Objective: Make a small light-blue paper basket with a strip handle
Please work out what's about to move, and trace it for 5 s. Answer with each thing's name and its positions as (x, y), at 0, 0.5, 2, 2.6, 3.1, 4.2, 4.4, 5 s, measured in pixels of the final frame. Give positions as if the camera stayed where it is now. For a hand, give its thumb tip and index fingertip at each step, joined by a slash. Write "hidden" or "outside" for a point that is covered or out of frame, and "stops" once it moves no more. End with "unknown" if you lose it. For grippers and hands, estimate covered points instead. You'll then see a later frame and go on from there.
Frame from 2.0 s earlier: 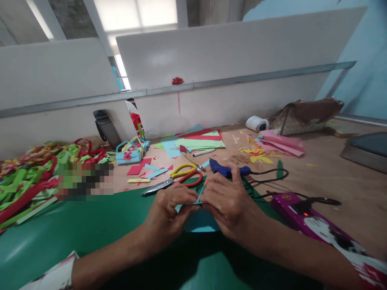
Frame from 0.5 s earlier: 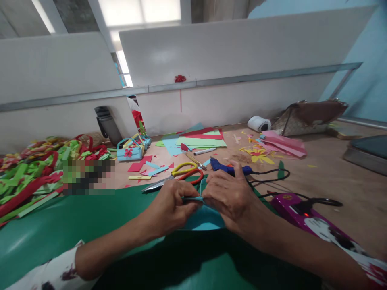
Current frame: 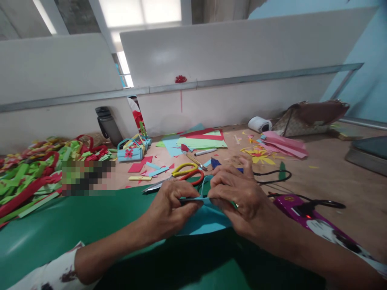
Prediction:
light-blue paper basket with strip handle: (204, 217) (202, 209) (208, 203) (209, 197) (182, 193) (189, 213) (188, 215) (185, 224)
left hand: (201, 200)/(198, 212) (198, 195)/(195, 208) (193, 202)/(195, 184) (190, 209)/(187, 202) (161, 192)/(161, 196) (173, 211)/(167, 213) (173, 208)/(165, 209) (166, 213)/(163, 201)
right hand: (217, 195)/(216, 208) (215, 190)/(215, 197) (211, 189)/(215, 198) (214, 175)/(214, 189) (213, 187)/(204, 169) (205, 195)/(199, 196) (205, 205)/(196, 209) (195, 214)/(189, 220)

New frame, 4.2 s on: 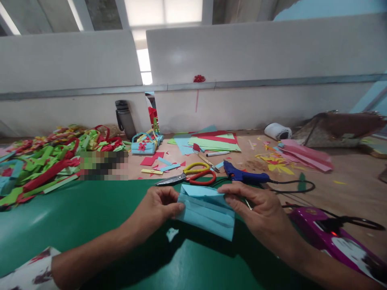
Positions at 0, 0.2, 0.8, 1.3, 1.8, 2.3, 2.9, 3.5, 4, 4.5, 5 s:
light-blue paper basket with strip handle: (206, 211) (205, 212) (199, 221) (196, 218) (197, 214) (198, 216) (206, 219) (201, 217) (202, 219) stops
left hand: (189, 206)/(182, 208) (189, 203)/(180, 204) (180, 208)/(177, 196) (181, 220)/(183, 209) (177, 215)/(183, 200) (177, 214)/(179, 212) (186, 215)/(188, 215) (181, 213)/(181, 217) (182, 218)/(183, 223) (183, 217)/(190, 214) (182, 218)/(189, 211)
right hand: (225, 195)/(217, 195) (223, 205)/(214, 207) (212, 213)/(205, 218) (210, 210)/(199, 213) (210, 210)/(200, 212) (211, 207)/(201, 208) (214, 205)/(204, 205) (225, 214)/(207, 203) (221, 209)/(209, 209) (222, 206)/(211, 208) (221, 206)/(212, 207)

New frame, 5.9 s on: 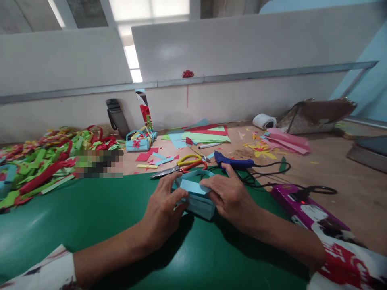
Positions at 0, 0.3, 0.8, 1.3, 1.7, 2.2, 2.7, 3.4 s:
left hand: (183, 200)/(187, 199) (183, 199)/(186, 202) (185, 198)/(187, 201) (186, 203)/(188, 209) stops
right hand: (208, 188)/(201, 188) (209, 188)/(200, 188) (204, 193)/(199, 188) (206, 192)/(197, 193) (209, 188)/(204, 194) (210, 187)/(207, 192) (209, 196)/(209, 206) (210, 195)/(195, 196)

